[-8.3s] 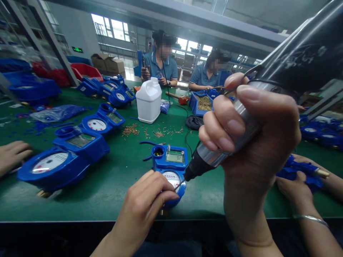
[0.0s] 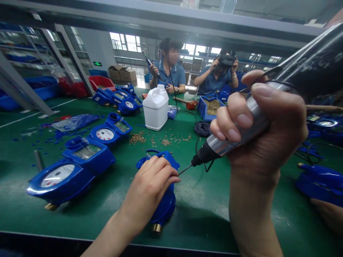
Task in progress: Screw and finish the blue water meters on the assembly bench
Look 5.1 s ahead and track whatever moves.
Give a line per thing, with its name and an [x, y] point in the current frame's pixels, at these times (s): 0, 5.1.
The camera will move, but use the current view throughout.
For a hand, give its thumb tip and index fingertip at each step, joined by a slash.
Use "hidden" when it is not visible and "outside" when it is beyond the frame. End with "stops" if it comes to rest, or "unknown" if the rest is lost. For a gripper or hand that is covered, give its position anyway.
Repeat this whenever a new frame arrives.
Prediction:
black and silver electric screwdriver: [260, 107] [278, 118]
right hand: [254, 88]/[254, 80] [254, 119]/[248, 110]

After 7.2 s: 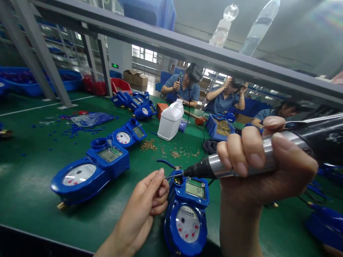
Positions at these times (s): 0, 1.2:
black and silver electric screwdriver: [273, 152] [196, 123]
left hand: [165, 170]/[166, 188] [173, 201]/[163, 188]
right hand: [278, 138]/[283, 127] [193, 111]/[195, 106]

